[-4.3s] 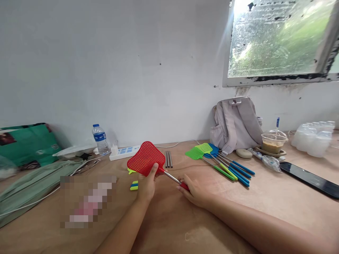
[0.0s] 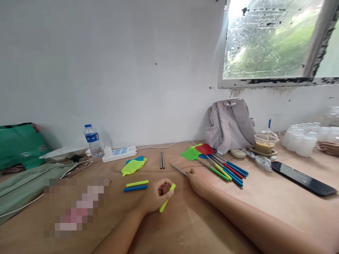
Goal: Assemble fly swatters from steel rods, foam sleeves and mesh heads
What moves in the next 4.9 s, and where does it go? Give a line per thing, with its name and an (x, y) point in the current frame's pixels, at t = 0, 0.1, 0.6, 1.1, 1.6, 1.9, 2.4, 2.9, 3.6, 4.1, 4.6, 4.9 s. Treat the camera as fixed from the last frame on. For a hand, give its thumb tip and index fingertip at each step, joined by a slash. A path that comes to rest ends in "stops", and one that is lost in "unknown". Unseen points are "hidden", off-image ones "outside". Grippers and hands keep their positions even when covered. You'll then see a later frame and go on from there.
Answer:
steel rod: hidden (182, 170) (205, 152) (195, 151) (196, 156) (208, 162) (192, 164) (191, 162) (198, 161) (177, 175) (178, 175) (181, 178)
yellow foam sleeve: (167, 199) (177, 192) (194, 186) (194, 182) (195, 188) (197, 190) (193, 191) (197, 196) (198, 190) (194, 186) stops
yellow mesh swatter head: (133, 167) (133, 167) (133, 167) (133, 167) (137, 164) (134, 166) (134, 165) (129, 159) (167, 158) (149, 161) (151, 162) (153, 164)
left hand: (172, 192)/(171, 190) (178, 184)/(176, 182) (194, 181)/(192, 177) (195, 185)/(193, 182) (133, 167)/(133, 163) (126, 175)/(126, 171) (128, 173)/(128, 174) (119, 166)/(120, 165) (165, 166)/(164, 165) (163, 166)/(161, 166) (165, 167)/(162, 167) (168, 170)/(165, 169)

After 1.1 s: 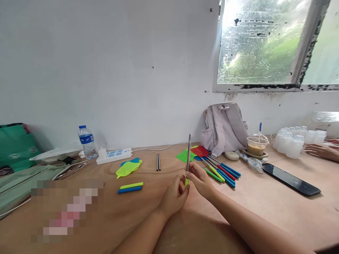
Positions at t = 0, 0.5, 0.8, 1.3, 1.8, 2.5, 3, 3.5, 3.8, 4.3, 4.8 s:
steel rod: (189, 153) (189, 158) (200, 164) (186, 166) (185, 164) (192, 163) (172, 177) (173, 177) (175, 180) stops
yellow foam sleeve: (186, 183) (186, 189) (188, 191) (185, 193) (189, 197) (192, 192) (188, 187) stops
yellow mesh swatter head: (128, 169) (132, 167) (129, 168) (129, 168) (125, 161) (162, 160) (144, 163) (146, 164) (148, 166) stops
left hand: (189, 187)/(188, 184) (128, 170)/(128, 165) (120, 178)/(121, 173) (123, 176)/(122, 176) (113, 169)/(115, 168) (160, 168)/(159, 168) (158, 168)/(156, 168) (160, 170)/(157, 169) (163, 172)/(160, 171) (165, 175)/(163, 171) (164, 174)/(163, 171)
right hand: (187, 174)/(187, 174) (186, 174)/(186, 180) (190, 172)/(186, 179) (180, 175)/(176, 184) (181, 177)/(181, 176) (189, 173)/(188, 178) (182, 188)/(180, 187) (182, 187)/(181, 187) (185, 187)/(183, 188) (182, 188)/(181, 189) (180, 187)/(180, 187)

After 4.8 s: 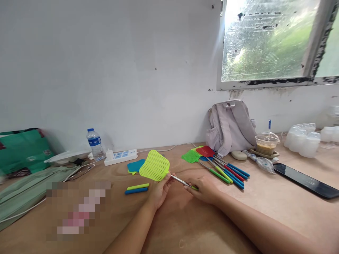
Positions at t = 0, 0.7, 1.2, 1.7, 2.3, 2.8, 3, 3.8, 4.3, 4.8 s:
steel rod: (180, 181) (171, 178) (166, 184) (199, 153) (210, 160) stops
steel rod: (164, 163) (164, 163) (164, 163) (164, 163) (164, 163) (163, 163) (167, 164) (185, 172) (192, 172) (191, 171)
yellow foam sleeve: (194, 188) (188, 186) (185, 196) (209, 162) (223, 174) stops
blue foam sleeve: (137, 190) (137, 190) (137, 190) (137, 190) (137, 190) (137, 190) (137, 190) (137, 190) (144, 190) (147, 197)
yellow mesh swatter head: (155, 166) (146, 167) (138, 168) (186, 141) (200, 149) stops
left hand: (170, 174)/(168, 172) (149, 166)/(149, 163) (146, 169)/(151, 171) (140, 173)/(139, 172) (138, 189)/(141, 188) (141, 184)/(145, 182) (143, 185)/(147, 186) (146, 183)/(150, 181) (144, 193)/(150, 194) (145, 203)/(155, 197)
right hand: (186, 188)/(186, 187) (189, 191)/(187, 187) (184, 203)/(180, 195) (207, 164)/(204, 159) (173, 184)/(169, 176) (168, 173)/(167, 171) (173, 171)/(173, 169) (190, 173)/(187, 176) (184, 181)/(186, 179) (185, 178)/(185, 179)

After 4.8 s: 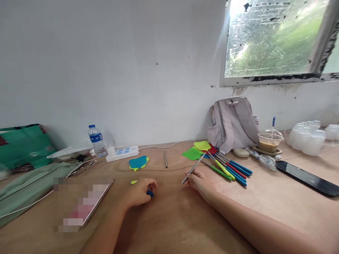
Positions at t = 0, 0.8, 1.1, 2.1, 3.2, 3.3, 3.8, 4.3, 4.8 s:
steel rod: (193, 168) (194, 161) (185, 163) (191, 161) (181, 163) (180, 165) (179, 166) (184, 159) (179, 170)
blue foam sleeve: (150, 193) (185, 191) (183, 192) (192, 187) (191, 190) (191, 189) (190, 189) (194, 194) (191, 212)
blue mesh swatter head: (138, 162) (138, 162) (138, 162) (146, 168) hidden hidden (166, 188) (181, 204) (172, 207)
left hand: (147, 198)/(157, 193) (189, 191)/(178, 185) (165, 175)/(163, 174) (136, 174)/(139, 170) unknown
right hand: (186, 175)/(187, 175) (187, 180)/(186, 182) (184, 179)/(185, 185) (194, 172)/(189, 176) (186, 176)/(184, 174) (185, 178)/(183, 176) (185, 178)/(182, 177) (189, 175)/(184, 172) (184, 196)/(180, 186)

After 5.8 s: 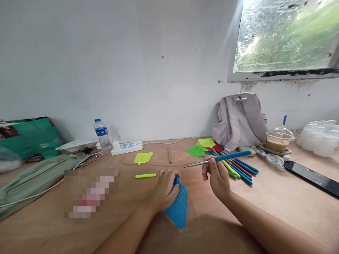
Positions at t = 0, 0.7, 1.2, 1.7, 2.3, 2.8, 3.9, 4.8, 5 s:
steel rod: (197, 164) (189, 179) (185, 186) (198, 162) (194, 168) (193, 165) hidden hidden hidden
blue foam sleeve: (233, 155) (210, 156) (203, 164) (223, 152) (220, 156) (217, 155) hidden hidden hidden
yellow foam sleeve: (146, 176) (146, 176) (146, 176) (146, 176) (146, 176) (146, 176) (146, 176) (164, 171) (167, 175)
blue mesh swatter head: (178, 206) (169, 220) (163, 225) (174, 173) (168, 183) (167, 178) (206, 140) stops
left hand: (177, 185)/(181, 181) (186, 201)/(182, 194) (175, 195)/(178, 189) (170, 171)/(165, 159) (173, 173)/(170, 170) (170, 169)/(168, 166) (140, 164)/(142, 165) (164, 167)/(162, 163) (169, 171)/(166, 168)
right hand: (211, 159)/(204, 162) (197, 165)/(196, 173) (189, 175)/(190, 182) (209, 155)/(203, 159) (203, 161)/(200, 164) (203, 159)/(202, 158) (216, 154)/(215, 150) (184, 163)/(181, 163) (185, 160)/(182, 158)

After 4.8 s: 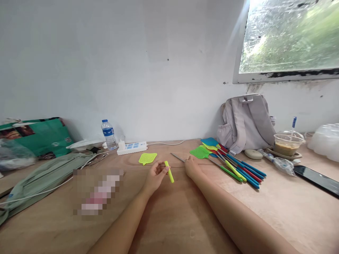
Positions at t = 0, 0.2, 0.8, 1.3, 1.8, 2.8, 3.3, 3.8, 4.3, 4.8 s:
steel rod: (178, 158) (179, 154) (178, 144) (182, 148) (176, 153) (170, 159) (169, 157) (153, 165) (153, 166) (156, 167)
yellow foam sleeve: (169, 171) (173, 175) (175, 177) (175, 177) (174, 178) (173, 181) (175, 186) (165, 177) stops
yellow mesh swatter head: (148, 158) (148, 158) (148, 158) (148, 158) (148, 158) (150, 159) (145, 153) (133, 152) (135, 153) (138, 151)
left hand: (168, 167)/(167, 163) (173, 172)/(170, 168) (176, 174)/(173, 173) (177, 175)/(174, 174) (156, 168)/(158, 163) (150, 168)/(152, 154) (139, 161)/(138, 156) (144, 157)/(142, 156) (144, 156)/(143, 156) (150, 158)/(148, 157)
right hand: (188, 165)/(185, 164) (189, 161)/(185, 159) (174, 163)/(173, 161) (172, 152)/(173, 163) (170, 153)/(170, 165) (162, 164)/(166, 167) (166, 166)/(165, 170) (159, 174)/(158, 170) stops

